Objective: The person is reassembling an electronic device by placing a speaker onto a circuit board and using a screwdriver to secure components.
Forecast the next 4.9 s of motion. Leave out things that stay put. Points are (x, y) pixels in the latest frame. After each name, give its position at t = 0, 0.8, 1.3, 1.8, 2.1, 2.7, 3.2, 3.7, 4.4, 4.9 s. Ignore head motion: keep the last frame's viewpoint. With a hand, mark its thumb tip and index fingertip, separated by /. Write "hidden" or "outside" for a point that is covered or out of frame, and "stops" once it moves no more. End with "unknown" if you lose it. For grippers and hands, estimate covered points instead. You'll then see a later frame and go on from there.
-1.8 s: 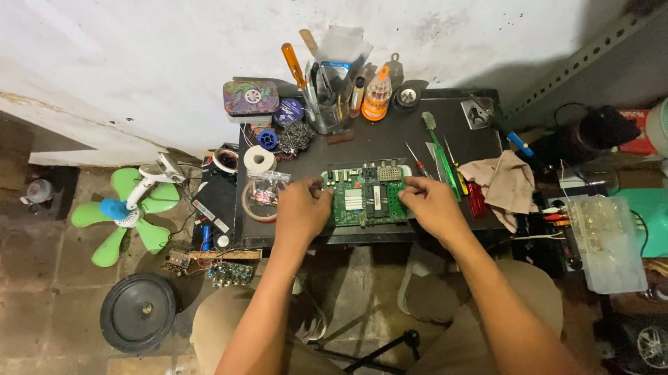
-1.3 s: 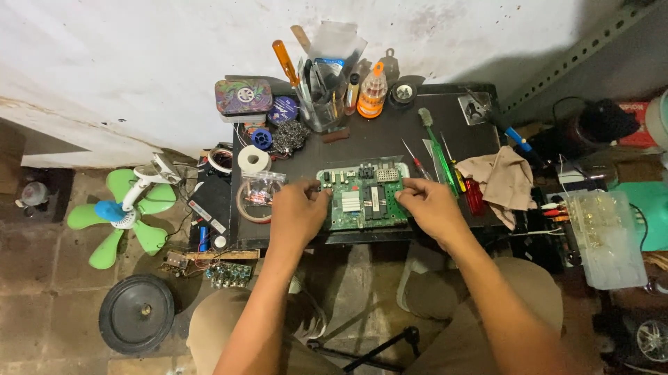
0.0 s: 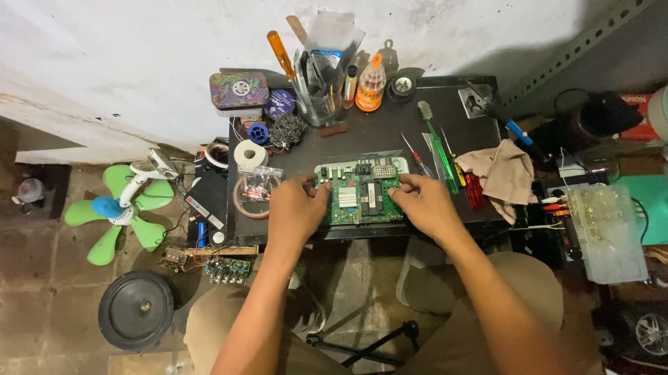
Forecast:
green circuit board: (360, 195) (363, 193) (364, 192) (364, 191) (364, 191) (365, 188) (362, 184) (362, 185) stops
left hand: (325, 187)/(313, 181) (332, 188)/(319, 180) (334, 189)/(321, 180) (334, 189)/(321, 180) (332, 189)/(322, 178) (334, 197)/(320, 174) (334, 227)/(316, 174) (336, 224)/(318, 179) (331, 223)/(316, 177) (327, 220)/(311, 167)
right hand: (392, 194)/(401, 182) (393, 191)/(405, 178) (395, 191)/(406, 178) (395, 189)/(406, 177) (396, 189)/(405, 177) (391, 193)/(407, 171) (390, 222)/(402, 172) (399, 214)/(396, 191) (400, 209)/(406, 202) (402, 210)/(402, 181)

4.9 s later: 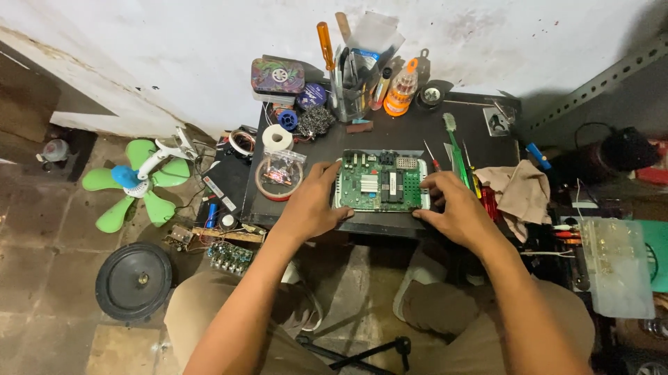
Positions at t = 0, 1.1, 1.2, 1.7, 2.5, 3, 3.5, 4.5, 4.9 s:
left hand: (346, 213)/(339, 162) (350, 215)/(342, 179) (350, 215)/(342, 179) (349, 212)/(342, 177) (354, 209)/(339, 170) stops

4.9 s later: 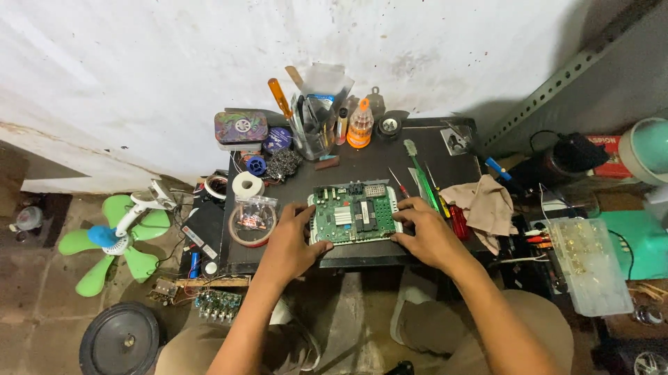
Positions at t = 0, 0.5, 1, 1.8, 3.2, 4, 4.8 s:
green circuit board: (354, 213) (351, 210) (335, 205) stops
right hand: (396, 238)/(393, 219) (407, 220)/(399, 202) (416, 122)/(413, 120) (400, 114)/(401, 115) (394, 120)/(393, 120) (392, 117)/(397, 115) (396, 114)/(391, 114)

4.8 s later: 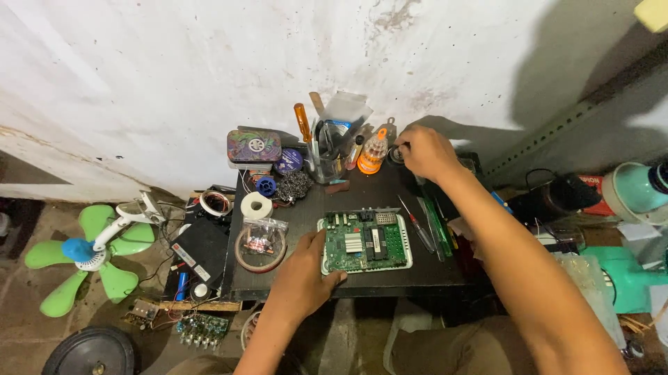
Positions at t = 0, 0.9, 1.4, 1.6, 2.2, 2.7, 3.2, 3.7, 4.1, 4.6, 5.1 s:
small round black speaker with screws on its magnet: (398, 154) (378, 203) (364, 236) (369, 239) (372, 240) (370, 243) (331, 217) (306, 211) (302, 211) (347, 227) (364, 233)
left hand: (340, 277)/(322, 232) (339, 225)/(349, 219) (342, 225)/(365, 225) (349, 230)/(370, 225) (351, 234)/(372, 222) (347, 233)/(370, 226) (309, 211)/(334, 212) (283, 205)/(303, 201) (277, 200)/(302, 205) (328, 216)/(349, 211) (349, 224)/(366, 216)
right hand: (407, 149)/(402, 148) (376, 222)/(373, 182) (362, 252)/(375, 218) (364, 253)/(381, 219) (367, 250)/(381, 221) (364, 257)/(380, 223) (434, 223)/(436, 201) (420, 226)/(418, 211) (416, 229)/(407, 221) (387, 237)/(381, 226) (380, 236)/(376, 225)

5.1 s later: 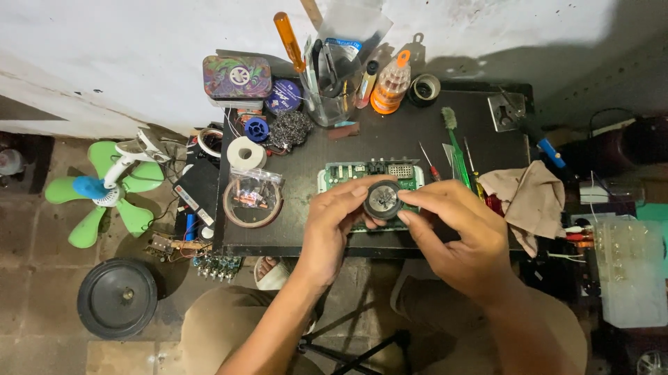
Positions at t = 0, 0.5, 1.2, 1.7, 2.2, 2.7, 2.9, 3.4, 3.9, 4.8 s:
small round black speaker with screws on its magnet: (383, 199) (390, 202) (391, 200) (389, 200) (389, 201) (395, 203) (397, 206) (393, 205) stops
right hand: (405, 204)/(399, 192) (406, 200)/(402, 194) (426, 193)/(420, 190) (420, 201)/(431, 194) (420, 195)/(422, 197) (415, 196)/(412, 194) (412, 196)/(406, 188) (420, 204)/(410, 193) (415, 206)/(403, 200) (413, 207)/(398, 198)

